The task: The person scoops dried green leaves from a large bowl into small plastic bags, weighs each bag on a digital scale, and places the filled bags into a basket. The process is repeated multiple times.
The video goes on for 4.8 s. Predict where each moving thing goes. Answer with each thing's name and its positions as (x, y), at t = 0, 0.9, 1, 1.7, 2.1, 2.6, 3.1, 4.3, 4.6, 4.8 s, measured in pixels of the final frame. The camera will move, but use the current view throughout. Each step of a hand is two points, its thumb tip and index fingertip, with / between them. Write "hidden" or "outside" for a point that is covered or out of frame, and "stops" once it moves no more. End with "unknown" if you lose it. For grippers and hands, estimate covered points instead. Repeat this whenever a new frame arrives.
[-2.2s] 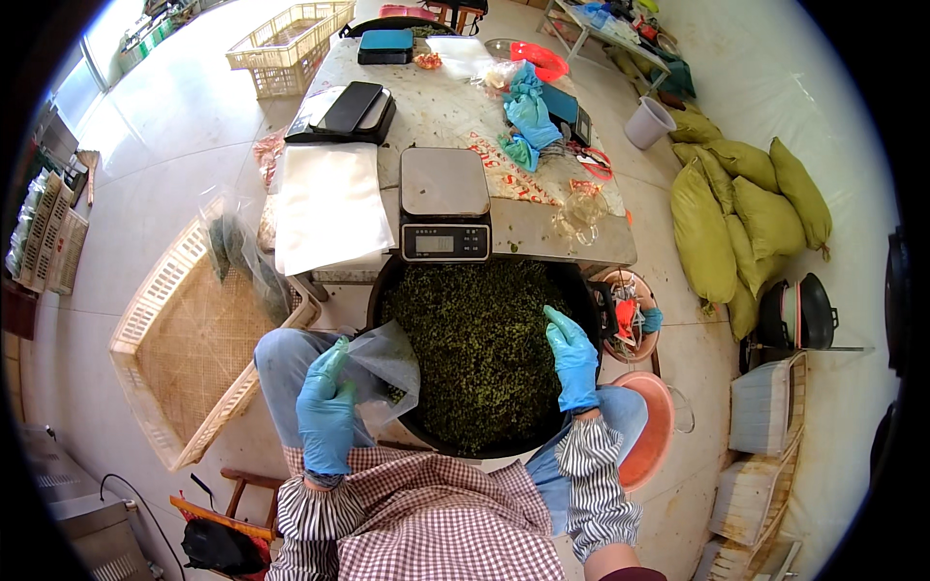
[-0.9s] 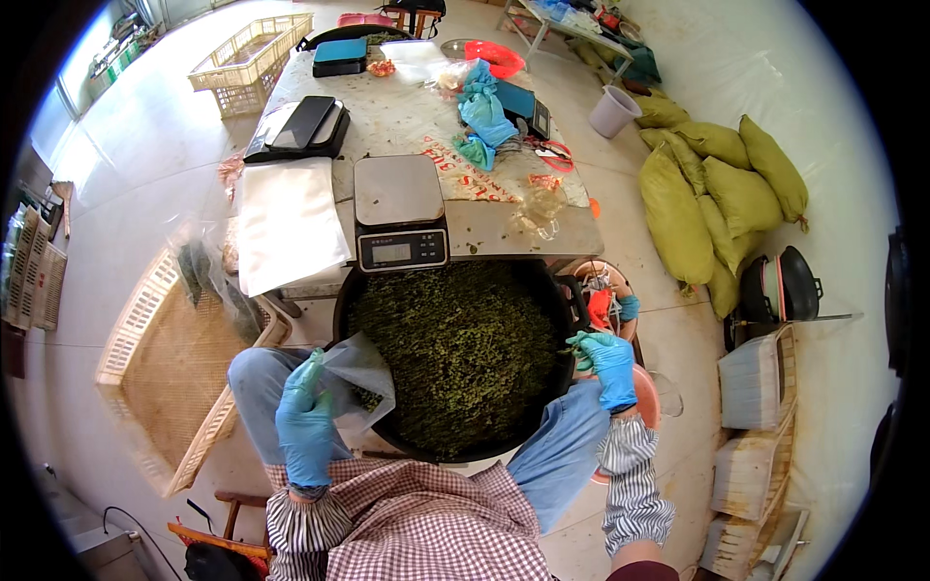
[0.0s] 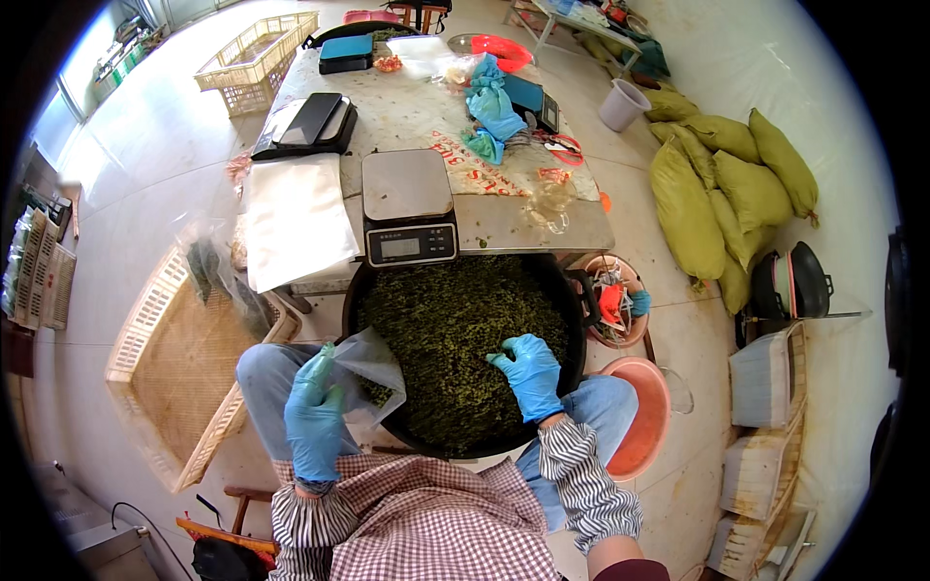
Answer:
clear plastic bag: (366, 375) (371, 374) (371, 375) (368, 375) (369, 376) (375, 375) (403, 378) (392, 379) (394, 377) (400, 377)
left hand: (335, 391)/(331, 356) (341, 386)/(337, 350) (341, 385)/(337, 349) (340, 389)/(336, 355) (342, 386)/(338, 352) (350, 376)/(349, 345) (462, 409)/(449, 406) (370, 395)/(375, 385) (368, 395)/(376, 382) (381, 386)/(376, 362)
right hand: (498, 354)/(509, 347) (549, 329)/(561, 341) (555, 326)/(556, 338) (628, 322)/(632, 317) (521, 359)/(514, 348) (547, 326)/(535, 321) (435, 325)/(487, 277) (439, 407)/(457, 351) (432, 355)/(447, 304) (430, 338)/(438, 289)

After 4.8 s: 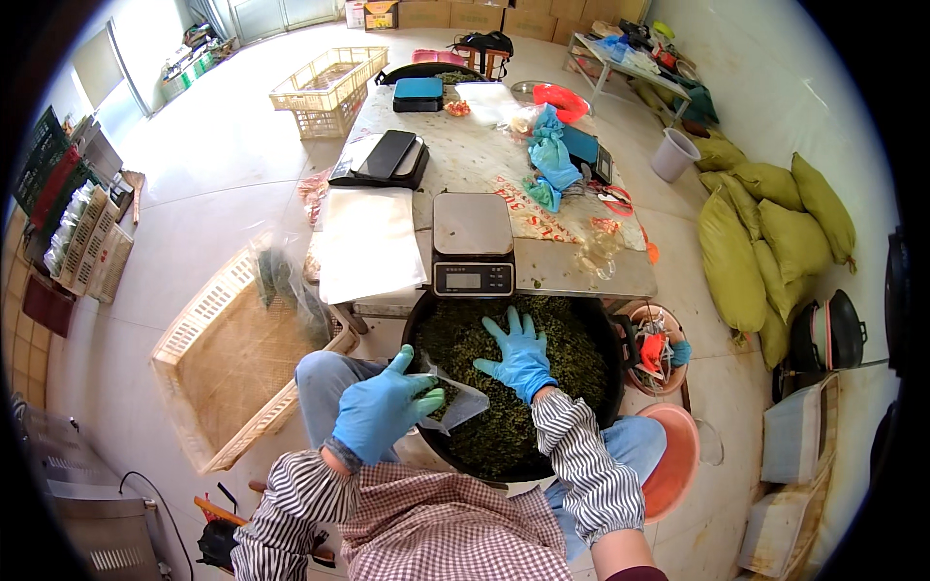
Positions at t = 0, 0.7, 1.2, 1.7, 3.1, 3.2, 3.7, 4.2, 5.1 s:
clear plastic bag: (448, 395) (454, 372) (447, 372) (444, 382) (459, 388) (471, 389) (490, 212) (492, 211) (499, 204)
left hand: (430, 401)/(428, 380) (474, 374)/(486, 336) (493, 394)/(483, 336) (484, 391)/(485, 345) (472, 372)/(478, 348) (472, 341)/(475, 314) (506, 173)/(554, 171) (431, 256)/(439, 231) (504, 219)/(516, 199)
right hand: (477, 367)/(488, 323) (530, 372)/(530, 326) (496, 398)/(501, 329) (485, 379)/(488, 346) (479, 393)/(465, 382) (520, 374)/(500, 352) (561, 394)/(558, 380) (518, 414)/(521, 402) (601, 265)/(595, 272)

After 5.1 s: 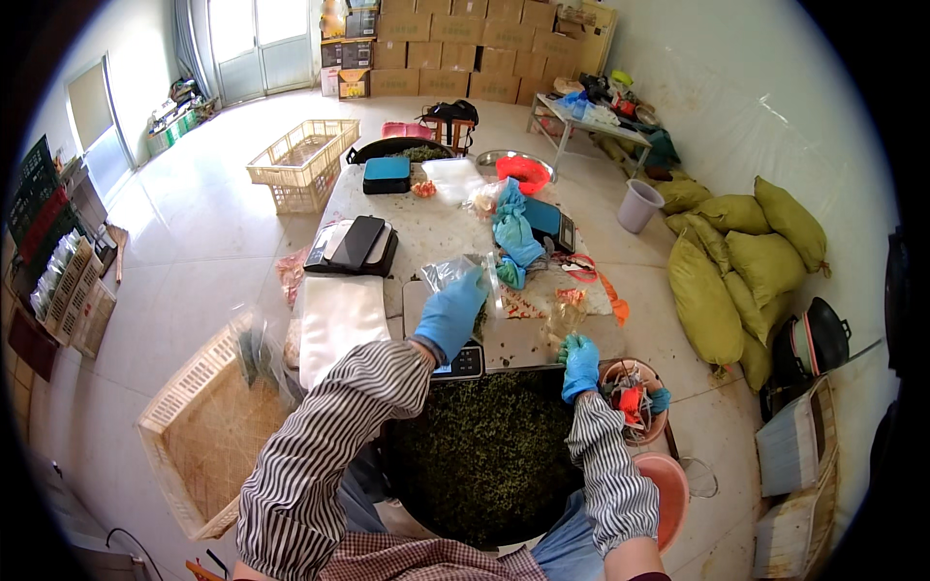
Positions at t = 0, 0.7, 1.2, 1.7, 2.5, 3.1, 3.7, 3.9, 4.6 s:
clear plastic bag: (465, 288) (514, 418) (517, 406) (471, 296) (441, 304) (441, 304) (435, 300) (439, 297) (438, 309)
clear glass cup: (565, 328) (578, 389) (585, 377) (581, 315) (569, 328) stops
left hand: (470, 302)/(481, 282) (498, 400)/(512, 390) (503, 386)/(513, 374) (455, 256)/(480, 235) (395, 382)/(410, 361) (410, 456)/(419, 441) (442, 350)/(420, 310) (453, 347)/(443, 308) (443, 393)/(417, 353)
right hand: (569, 333)/(563, 339) (608, 400)/(614, 399) (616, 386)/(616, 388) (594, 330)/(587, 334) (508, 460)/(524, 430) (485, 471)/(487, 461) (461, 357)/(466, 334) (457, 311)/(465, 286) (501, 394)/(498, 378)

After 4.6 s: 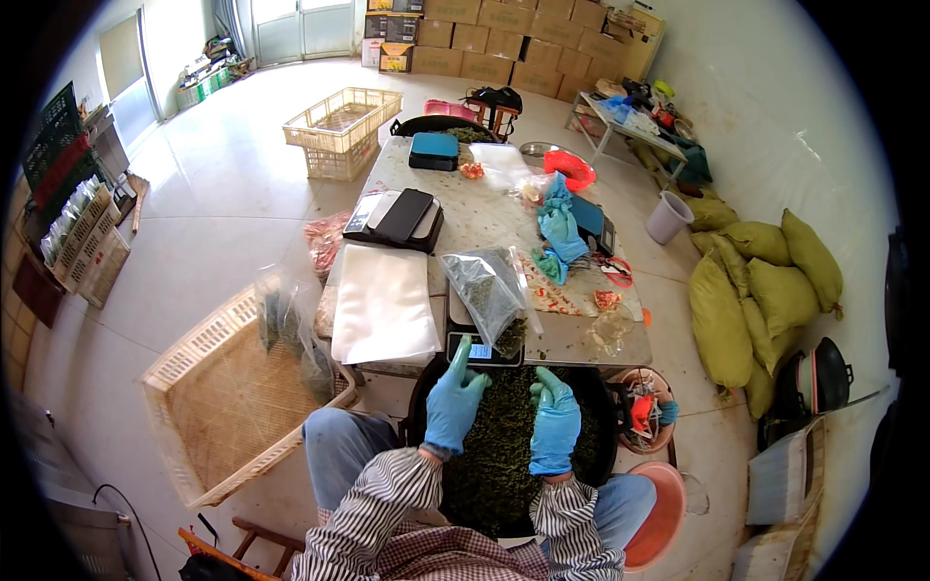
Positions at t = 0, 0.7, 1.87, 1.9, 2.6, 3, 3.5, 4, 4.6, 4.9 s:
left hand: (485, 381)/(464, 338) (470, 456)/(469, 430) (414, 436)/(414, 416) (411, 435)/(411, 416) (502, 373)/(475, 335) (502, 340)/(496, 307) (503, 396)/(491, 355) (466, 417)/(466, 399) (469, 436)/(477, 426) (459, 436)/(468, 428)
right hand: (543, 389)/(542, 373) (531, 320)/(535, 299) (499, 452)/(498, 437) (498, 446)/(494, 433) (530, 329)/(537, 312) (512, 309)/(516, 285) (554, 379)/(548, 362) (465, 482)/(469, 474) (528, 331)/(540, 326) (544, 353)/(552, 354)

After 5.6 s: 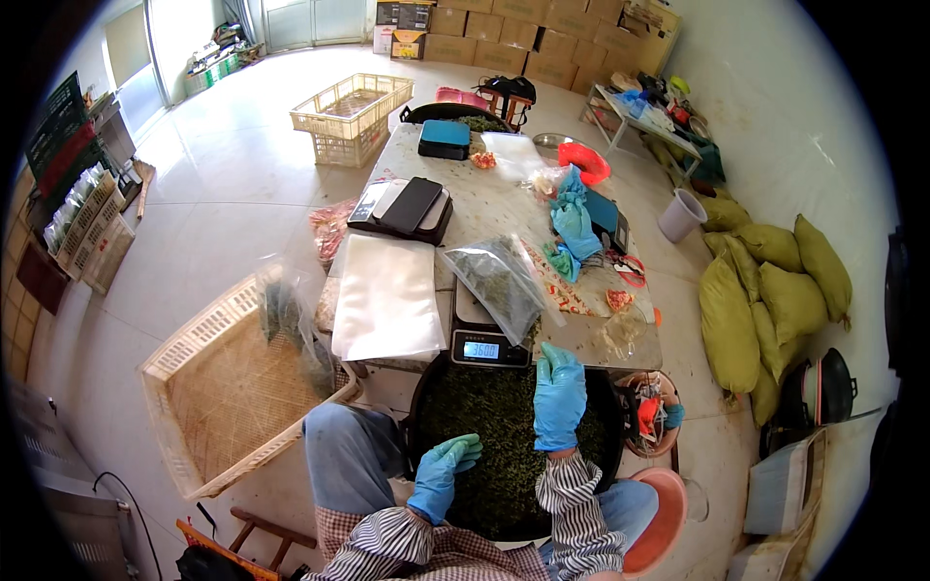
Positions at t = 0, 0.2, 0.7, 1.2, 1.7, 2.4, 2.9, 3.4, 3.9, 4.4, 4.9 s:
clear plastic bag: (500, 285) (500, 285) (500, 285) (500, 285) (500, 285) (514, 440) (509, 444) (262, 327) (285, 302) (282, 322) (282, 322)
clear plastic bag: hidden hidden hidden hidden hidden hidden hidden hidden hidden (391, 296) (400, 385)
left hand: (461, 441)/(473, 435) (459, 442)/(471, 436) (466, 444)/(477, 437) (467, 439)/(477, 433) (464, 443)/(475, 436) (533, 461)/(500, 398) (518, 440)/(517, 413) (252, 349)/(251, 324) (322, 319)/(306, 302) (369, 338)/(366, 334) (416, 403)/(409, 412)
right hand: (542, 362)/(548, 345) (542, 348)/(544, 330) (550, 384)/(559, 373) (556, 348)/(564, 361) (537, 391)/(554, 373) (505, 447)/(512, 433) (526, 451)/(514, 438) (563, 428)/(553, 413) (525, 477)/(518, 466) (522, 498)/(518, 485) (443, 484)/(482, 432)

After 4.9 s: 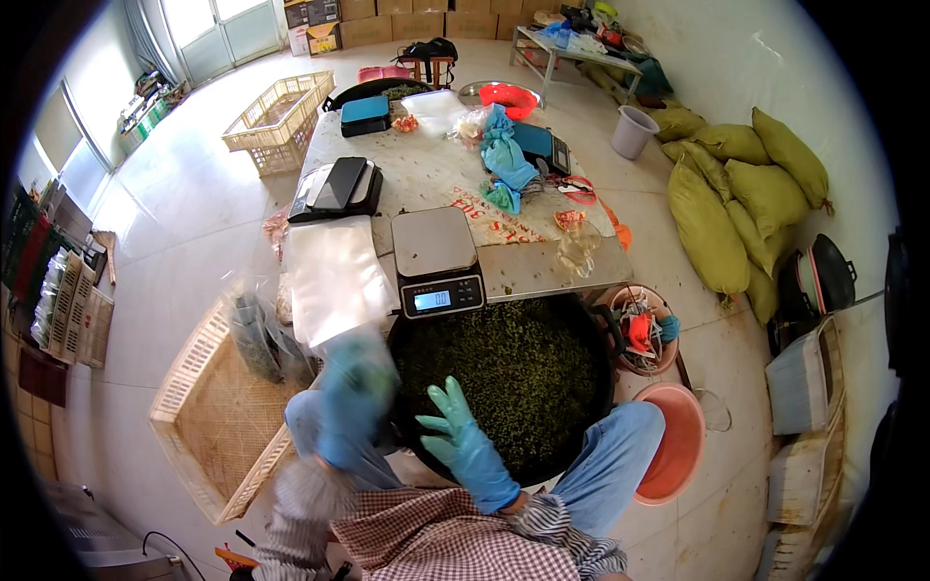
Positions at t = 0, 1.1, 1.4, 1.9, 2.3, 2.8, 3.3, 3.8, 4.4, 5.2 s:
clear plastic bag: (353, 353) (365, 374) (376, 375) (370, 374) (374, 374) (372, 373) (374, 374) (372, 373) (372, 373) (364, 375)
left hand: (374, 366)/(368, 377) (347, 393)/(346, 378) (355, 391)/(353, 376) (354, 390)/(354, 375) (359, 389)/(357, 374) (356, 390)/(355, 373) (358, 390)/(356, 373) (355, 389)/(357, 374) (356, 388)/(356, 373) (351, 388)/(348, 373)
right hand: (422, 442)/(449, 381) (479, 340)/(491, 331) (491, 399)/(495, 363) (421, 375)/(426, 368) (480, 400)/(486, 371) (445, 390)/(446, 388) (545, 407)/(527, 374) (508, 434)/(504, 400) (538, 346)/(535, 342) (660, 356)/(664, 344)

